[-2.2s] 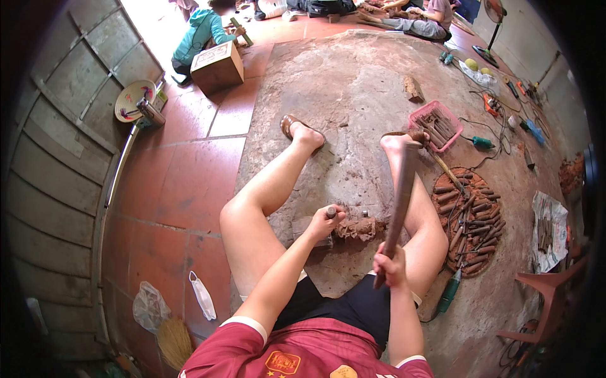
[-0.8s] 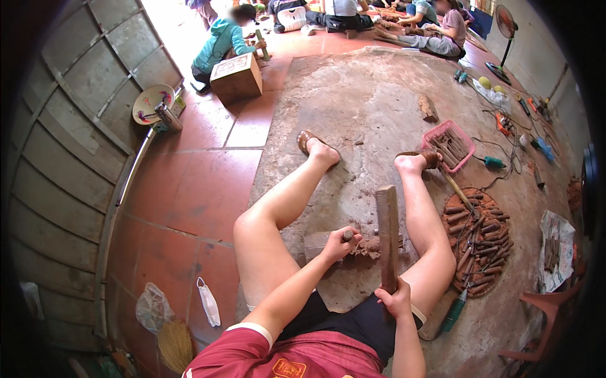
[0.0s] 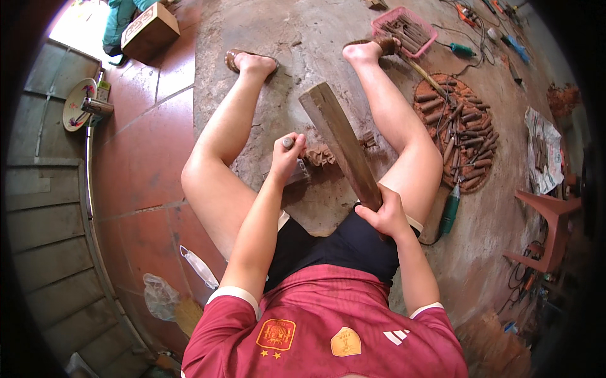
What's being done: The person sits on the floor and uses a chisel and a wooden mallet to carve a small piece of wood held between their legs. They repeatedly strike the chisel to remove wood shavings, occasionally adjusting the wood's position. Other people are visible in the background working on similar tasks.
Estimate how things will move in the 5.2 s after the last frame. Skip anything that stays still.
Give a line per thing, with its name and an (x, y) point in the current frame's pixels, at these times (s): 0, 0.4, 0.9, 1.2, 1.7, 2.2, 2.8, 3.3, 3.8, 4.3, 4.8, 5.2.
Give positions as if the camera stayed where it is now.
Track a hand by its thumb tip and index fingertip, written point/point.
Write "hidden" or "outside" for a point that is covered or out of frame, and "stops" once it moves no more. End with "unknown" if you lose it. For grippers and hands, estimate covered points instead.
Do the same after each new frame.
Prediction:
long wooden mallet: (345, 151) (341, 152) (365, 164) (377, 176) (366, 174) (364, 168) (369, 169) (368, 168) (368, 167) (390, 77) hidden hidden
carving chisel: (288, 144) (297, 138) (329, 193) (268, 151) (301, 156) (301, 153) (300, 152) (301, 152) stops
left hand: (303, 136)/(303, 147) (310, 135)/(307, 146) (337, 191)/(329, 189) (287, 135)/(284, 144) (317, 148)/(308, 159) (316, 146)/(310, 156) (315, 145)/(310, 156) (316, 146)/(311, 156) (305, 141)/(308, 149) stops
right hand: (359, 207)/(366, 192) (353, 210)/(358, 193) (363, 214)/(369, 208) (369, 218)/(373, 212) (361, 216)/(367, 211) (360, 201)/(362, 201) (362, 200)/(363, 201) (361, 200)/(361, 201) (360, 200)/(361, 201) (390, 121)/(392, 118) unknown

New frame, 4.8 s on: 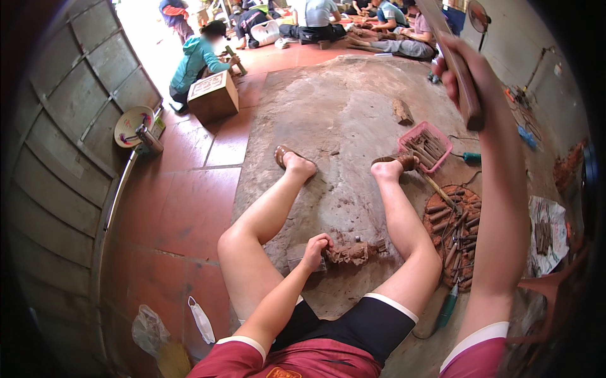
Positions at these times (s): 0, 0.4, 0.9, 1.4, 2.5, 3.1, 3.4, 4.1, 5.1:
long wooden mallet: (447, 45) (503, 135) (460, 209) (369, 268) (369, 267) (369, 266) (419, 197) (382, 256) (377, 256)
right hand: (441, 33)/(439, 64) (495, 170)/(479, 168) (427, 251)/(430, 246) (354, 292)/(357, 292) (352, 292)/(355, 292) (353, 291)/(356, 289) (385, 244)/(390, 237) (362, 285)/(364, 285) (362, 280)/(362, 281)

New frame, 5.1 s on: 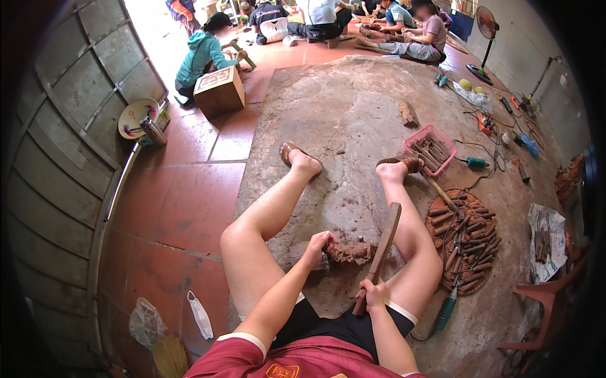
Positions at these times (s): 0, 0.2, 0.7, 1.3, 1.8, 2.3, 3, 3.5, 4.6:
long wooden mallet: (380, 256) (379, 256) (380, 256) (381, 257) (389, 259) (389, 259) (387, 259) (411, 263) (393, 262)
right hand: (364, 280)/(364, 281) (364, 280)/(364, 281) (363, 281)/(364, 281) (363, 281)/(365, 282) (367, 283)/(368, 283) (367, 282)/(369, 284) (367, 282)/(367, 283) (382, 285)/(383, 281) (370, 286)/(371, 284)

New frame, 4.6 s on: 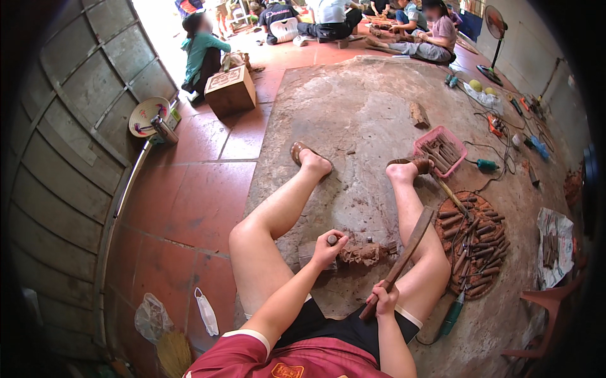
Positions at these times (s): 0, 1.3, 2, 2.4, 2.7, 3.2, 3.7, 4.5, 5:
long wooden mallet: (401, 264) (396, 263) (397, 261) (396, 262) (395, 262) (394, 259) (377, 266) (386, 269) (385, 270)
right hand: (377, 287)/(378, 285) (374, 287)/(375, 287) (375, 286)/(375, 285) (374, 287)/(375, 286) (374, 287)/(374, 286) (378, 296)/(381, 294) (363, 303)/(366, 301) (365, 300)/(365, 298) (365, 298)/(366, 298)

